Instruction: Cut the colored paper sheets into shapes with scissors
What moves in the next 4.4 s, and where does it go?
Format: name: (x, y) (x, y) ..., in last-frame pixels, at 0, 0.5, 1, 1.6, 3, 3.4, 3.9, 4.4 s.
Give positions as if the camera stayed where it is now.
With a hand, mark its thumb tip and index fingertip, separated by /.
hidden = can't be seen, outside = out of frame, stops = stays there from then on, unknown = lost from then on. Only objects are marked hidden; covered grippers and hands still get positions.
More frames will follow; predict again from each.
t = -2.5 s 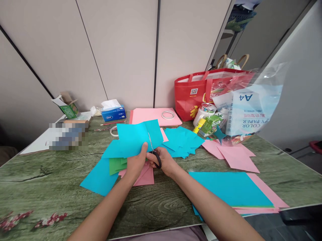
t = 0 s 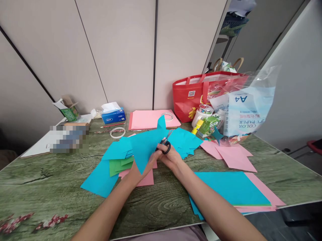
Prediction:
black-handled scissors: (166, 143) (149, 158) (147, 159) (148, 157) stops
creased blue paper sheet: (148, 143) (125, 133) (127, 133) (132, 136) stops
right hand: (156, 144)/(160, 141) (147, 166)/(141, 160) (143, 167)/(140, 163) (142, 169)/(139, 159) stops

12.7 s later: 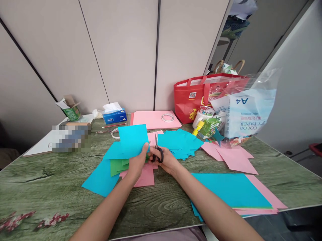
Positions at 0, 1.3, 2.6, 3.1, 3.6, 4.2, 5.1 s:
black-handled scissors: (157, 151) (170, 143) (170, 144) (169, 144) (168, 145) (175, 143) (172, 145)
creased blue paper sheet: hidden (135, 144) (154, 133) (152, 137) (161, 137) (159, 133) (148, 136)
left hand: (148, 144)/(147, 143) (137, 148)/(136, 148) (152, 142)/(155, 142) (143, 137)/(150, 133) (155, 149)/(154, 138) (161, 153)/(160, 140) (153, 147)/(150, 146)
right hand: (150, 149)/(150, 150) (163, 138)/(167, 137) (162, 141)/(167, 141) (160, 141)/(165, 142) (160, 142)/(166, 142) (168, 140)/(173, 140) (162, 143)/(168, 140)

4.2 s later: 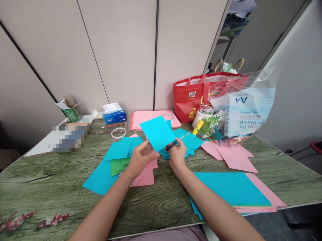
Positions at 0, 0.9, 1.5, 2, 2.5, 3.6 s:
black-handled scissors: (175, 143) (171, 144) (174, 143) (152, 155) stops
creased blue paper sheet: (158, 133) (148, 136) (148, 134) (128, 131) (136, 132) (137, 133)
left hand: (160, 152)/(159, 140) (152, 147)/(149, 145) (145, 140)/(140, 134) (131, 134)/(132, 132) (140, 138)/(143, 141) (142, 140)/(144, 147)
right hand: (168, 140)/(172, 139) (162, 142)/(168, 139) (165, 138)/(172, 137) (144, 160)/(144, 155) (143, 160)/(141, 157) (145, 159)/(141, 155)

